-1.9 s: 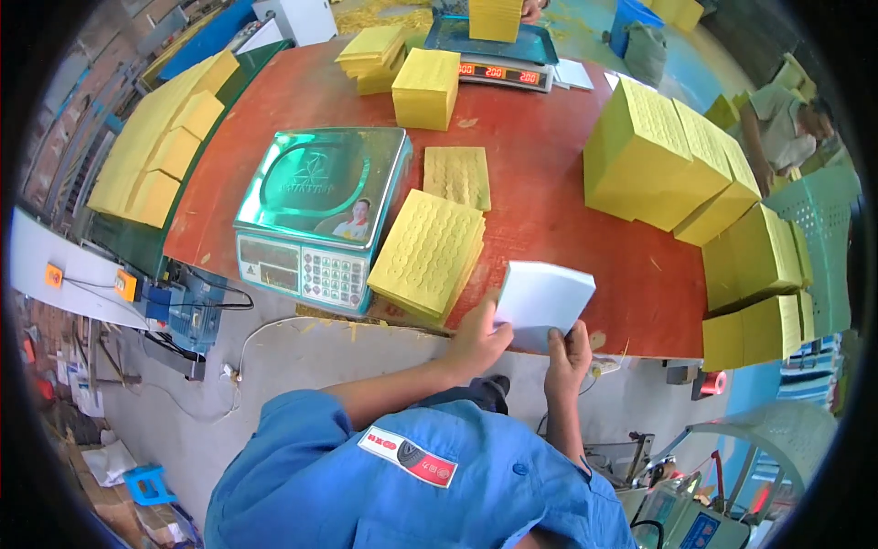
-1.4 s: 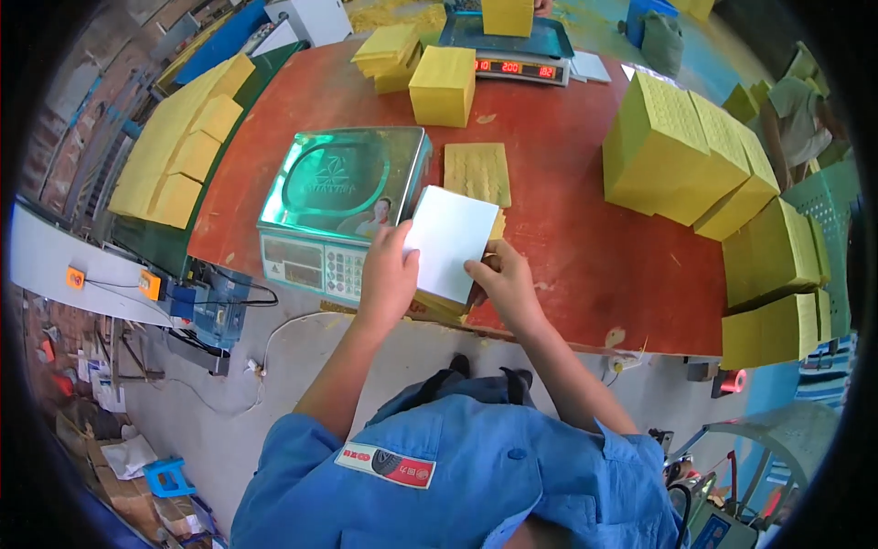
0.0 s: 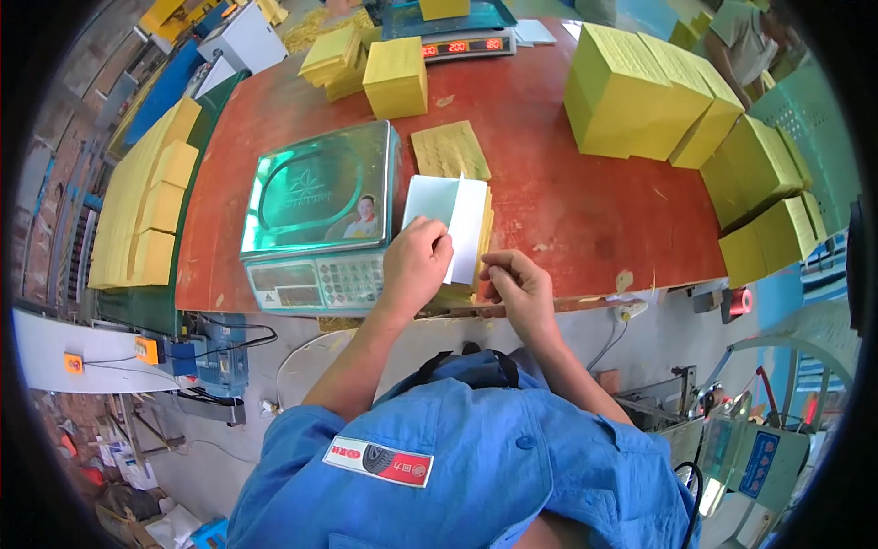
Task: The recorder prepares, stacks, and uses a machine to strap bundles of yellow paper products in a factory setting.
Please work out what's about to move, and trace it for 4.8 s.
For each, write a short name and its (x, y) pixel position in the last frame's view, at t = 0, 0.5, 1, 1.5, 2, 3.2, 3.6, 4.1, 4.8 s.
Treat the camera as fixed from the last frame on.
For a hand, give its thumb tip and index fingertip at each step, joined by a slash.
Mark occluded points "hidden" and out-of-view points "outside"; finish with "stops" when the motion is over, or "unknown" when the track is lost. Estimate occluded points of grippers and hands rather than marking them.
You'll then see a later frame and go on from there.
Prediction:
white paper sheet: (456, 226) (437, 219) (404, 218) (418, 217) (446, 236) (468, 244) (469, 244) (469, 247) (444, 213)
white paper sheet: hidden hidden hidden hidden (472, 238) (474, 247) (476, 246) (476, 250) (462, 222)
left hand: (448, 237)/(439, 240) (433, 228)/(433, 239) (399, 224)/(399, 232) (412, 228)/(410, 235) (438, 246)/(433, 250) (469, 248)/(469, 255) (470, 250)/(466, 257) (470, 251)/(468, 259) (456, 254)/(452, 246)
right hand: (493, 273)/(483, 261) (470, 280)/(468, 254) (485, 285)/(476, 270) (485, 279)/(478, 269) (495, 266)/(506, 261) (483, 247)/(483, 232) (482, 248)/(481, 237) (484, 252)/(483, 244) (481, 256)/(494, 256)

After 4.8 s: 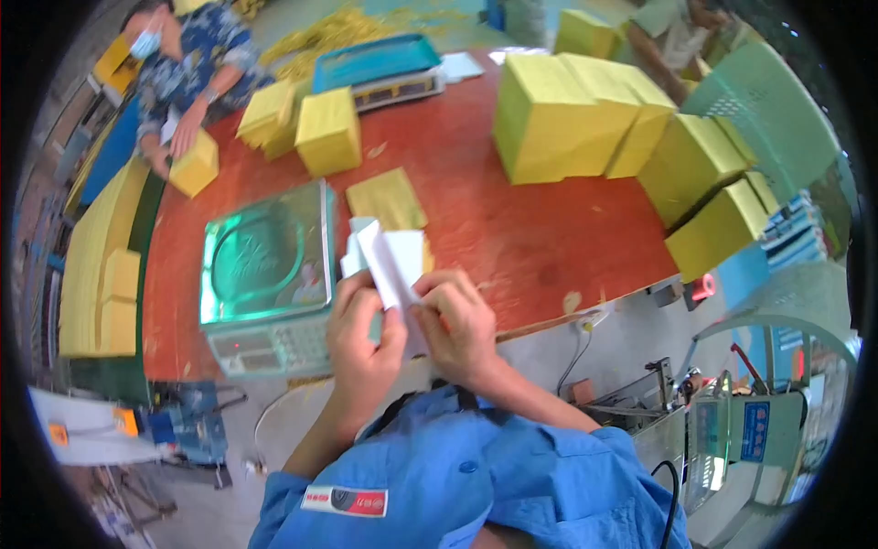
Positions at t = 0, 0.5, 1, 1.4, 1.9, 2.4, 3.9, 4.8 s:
white paper sheet: (380, 272) (539, 104) (541, 82) (536, 86) (543, 93) (550, 134) (528, 224) (491, 317)
white paper sheet: (399, 277) (592, 165) (600, 157) (586, 170) (563, 187) (550, 226) (570, 340) (624, 422)
tall stack of yellow paper: (540, 119) (540, 119) (540, 119) (540, 119) (538, 118) (541, 157) (532, 278) (566, 357)
left hand: (396, 310)/(392, 303) (519, 106)/(522, 114) (515, 74)/(511, 81) (508, 83)/(497, 91) (546, 68)/(539, 58) (557, 106)/(550, 93) (551, 207)/(567, 185) (548, 305)/(554, 304)
right hand: (422, 307)/(434, 306) (621, 186)/(628, 201) (626, 169)/(624, 179) (611, 175)/(612, 187) (587, 189)/(587, 198) (575, 222)/(576, 229) (560, 331)/(548, 317) (611, 413)/(625, 393)

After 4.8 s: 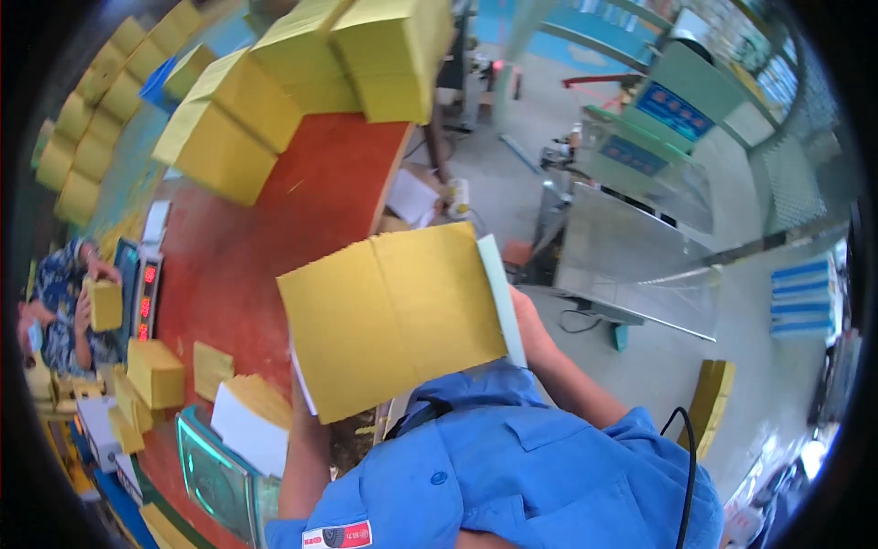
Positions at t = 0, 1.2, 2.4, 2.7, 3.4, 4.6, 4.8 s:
white paper sheet: (302, 377) (584, 272) hidden hidden hidden hidden hidden
white paper sheet: (501, 299) (697, 280) hidden hidden hidden hidden hidden
tall stack of yellow paper: (392, 318) (630, 270) (633, 276) (638, 274) (669, 240) (681, 240) (666, 241)
left hand: (319, 320)/(337, 301) (587, 249)/(595, 253) (604, 257)/(600, 255) (633, 252)/(615, 256) (653, 263)/(648, 224) (663, 266)/(657, 232) (661, 263)/(653, 229)
right hand: (474, 313)/(469, 278) (703, 287)/(692, 274) (698, 262)/(689, 260) (693, 265)/(685, 259) (714, 271)/(717, 256) (705, 252)/(720, 222) (728, 269)/(740, 250)

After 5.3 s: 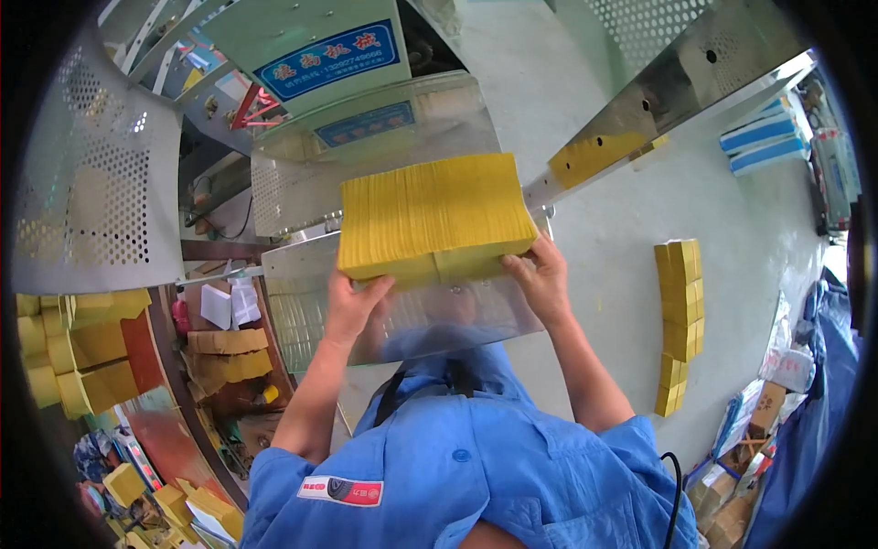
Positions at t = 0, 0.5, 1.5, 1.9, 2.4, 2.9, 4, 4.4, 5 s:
tall stack of yellow paper: (435, 220) (423, 277) (431, 259) (424, 204) (428, 207) (432, 202) (417, 251) stops
left hand: (387, 279)/(366, 245) (338, 282)/(357, 278) (356, 276)/(364, 249) (354, 216)/(356, 190) (360, 220)/(363, 195) (369, 215)/(379, 201) (346, 279)/(346, 269) (346, 276)/(345, 270) (338, 273)/(345, 271)
right hand: (504, 257)/(508, 234) (494, 244)/(495, 251) (505, 226)/(491, 205) (495, 178)/(484, 160) (496, 179)/(479, 163) (497, 174)/(478, 170) (490, 214)/(482, 204) (488, 214)/(481, 210) (492, 209)/(481, 197)

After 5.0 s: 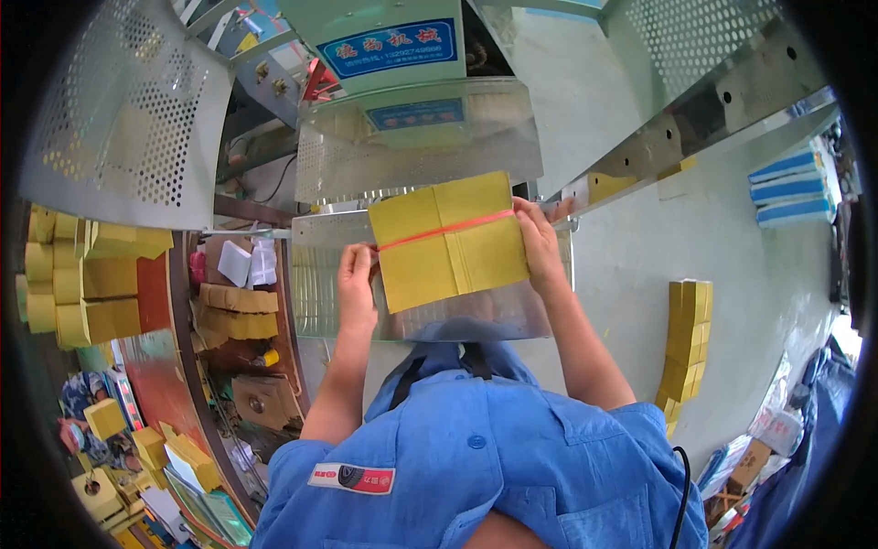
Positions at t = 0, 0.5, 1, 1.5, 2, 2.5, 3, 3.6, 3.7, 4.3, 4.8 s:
tall stack of yellow paper: (447, 240) (464, 269) (596, 382) (664, 455) (673, 451) (672, 430) (669, 411) (670, 414) (669, 416) (669, 416) hidden
left hand: (364, 250)/(370, 250) (391, 255)/(408, 252) (577, 345)/(583, 345) (691, 421)/(684, 428) (700, 426)/(693, 422) (694, 407)/(683, 408) (680, 406)/(681, 392) (679, 411)/(686, 397) (679, 413)/(684, 400) (752, 411)/(752, 407) (682, 515)/(690, 504)
right hand: (519, 215)/(511, 202) (536, 262)/(526, 247) (642, 412)/(641, 393) (664, 486)/(665, 471) (668, 476)/(667, 466) (671, 449)/(668, 441) (670, 430)/(663, 422) (666, 433)/(658, 430) (670, 435)/(665, 432) (748, 439)/(750, 427) (768, 440)/(765, 431)

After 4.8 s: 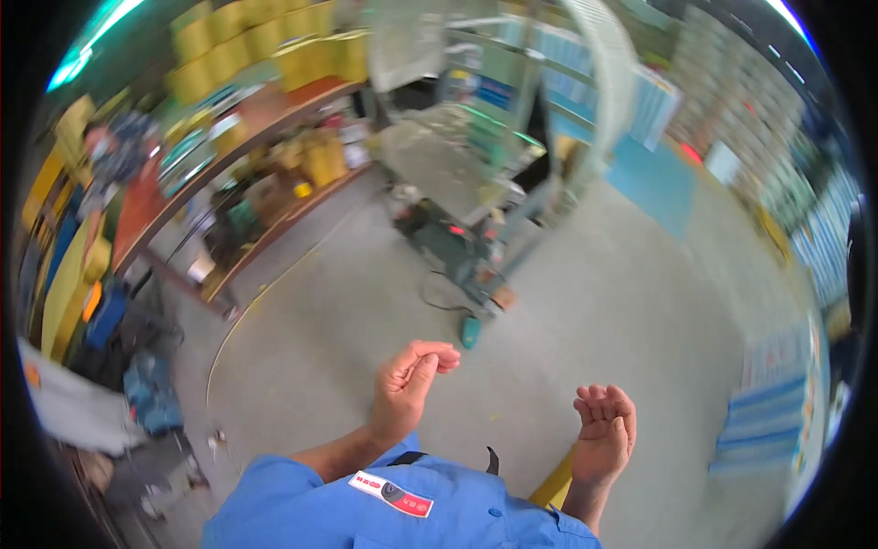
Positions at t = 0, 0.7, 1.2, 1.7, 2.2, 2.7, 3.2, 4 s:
left hand: (432, 357)/(452, 354) (249, 222)/(255, 219) (231, 141)/(232, 139) (230, 125)/(227, 132) (232, 121)/(227, 128) (234, 125)/(235, 130) stops
right hand: (618, 422)/(612, 391) (332, 171)/(323, 170) (252, 127)/(255, 135) (237, 131)/(240, 127) stops

